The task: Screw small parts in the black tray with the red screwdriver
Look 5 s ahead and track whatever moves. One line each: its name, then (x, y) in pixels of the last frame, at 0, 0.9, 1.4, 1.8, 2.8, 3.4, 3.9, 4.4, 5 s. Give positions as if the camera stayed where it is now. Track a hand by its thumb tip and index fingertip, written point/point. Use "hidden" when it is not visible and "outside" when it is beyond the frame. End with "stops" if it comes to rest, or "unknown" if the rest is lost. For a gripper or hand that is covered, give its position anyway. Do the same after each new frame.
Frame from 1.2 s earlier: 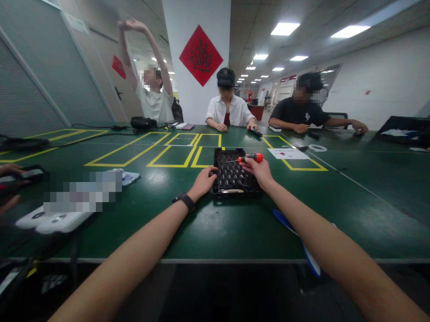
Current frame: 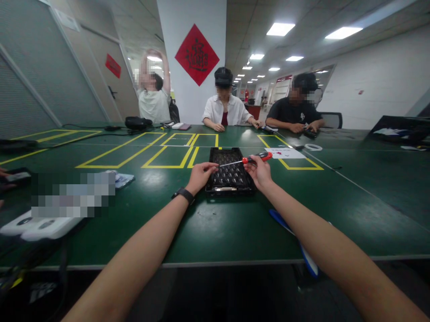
red and black screwdriver: (247, 160) (247, 160) (247, 160) (238, 167) (249, 174) (264, 161) (264, 162) (265, 161) (254, 153)
left hand: (217, 168)/(219, 165) (217, 167)/(220, 166) (217, 168)/(220, 168) (217, 169)/(221, 170) (217, 165)/(221, 162) (232, 170)/(231, 179) (233, 172)/(231, 183) (232, 172)/(230, 183) (235, 177)/(235, 178)
right hand: (252, 156)/(253, 158) (251, 157)/(251, 157) (251, 156)/(249, 156) (234, 170)/(235, 164) (232, 171)/(230, 174) (250, 160)/(252, 172) (249, 160)/(250, 172) (251, 159)/(252, 171) (248, 154)/(244, 156)

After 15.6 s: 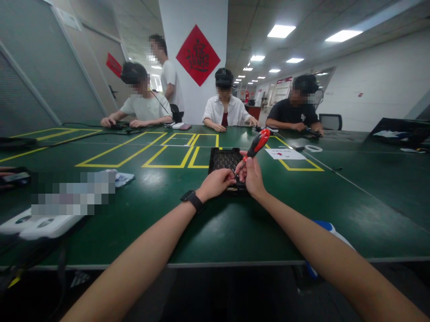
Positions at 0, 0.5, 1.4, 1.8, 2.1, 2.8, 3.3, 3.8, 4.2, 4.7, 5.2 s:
red and black screwdriver: (252, 153) (250, 153) (254, 156) (251, 160) (247, 162) (256, 161) (258, 162) (259, 161) (255, 159) (252, 162) (256, 159)
left hand: (235, 181)/(232, 182) (236, 183)/(233, 181) (232, 176)/(236, 175) (224, 166)/(227, 166) (224, 165)/(226, 165) (222, 174)/(229, 171) (226, 175)/(228, 173) (226, 175)/(228, 173) (226, 175)/(228, 174) (225, 172)/(228, 172) (229, 166)/(233, 178)
right hand: (251, 159)/(242, 154) (248, 159)/(242, 154) (250, 158)/(245, 154) (243, 160)/(244, 156) (239, 164)/(240, 163) (254, 156)/(252, 159) (256, 155)/(254, 160) (259, 154)/(256, 159) (245, 160)/(245, 162) (239, 166)/(238, 163) unknown

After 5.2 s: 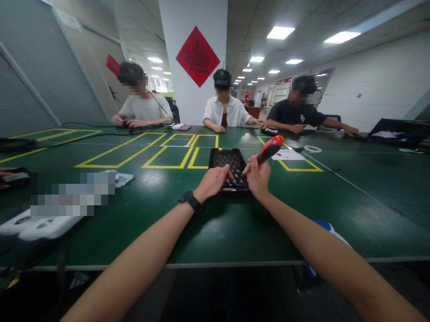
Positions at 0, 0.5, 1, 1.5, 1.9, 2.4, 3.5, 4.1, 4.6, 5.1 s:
red and black screwdriver: (255, 159) (258, 156) (258, 156) (261, 156) (264, 156) (255, 152) (251, 151) stops
left hand: (228, 166)/(232, 179) (230, 167)/(235, 185) (232, 169)/(236, 188) (231, 169)/(235, 188) (241, 181)/(238, 180) (239, 180)/(240, 180) (237, 181)/(236, 182) stops

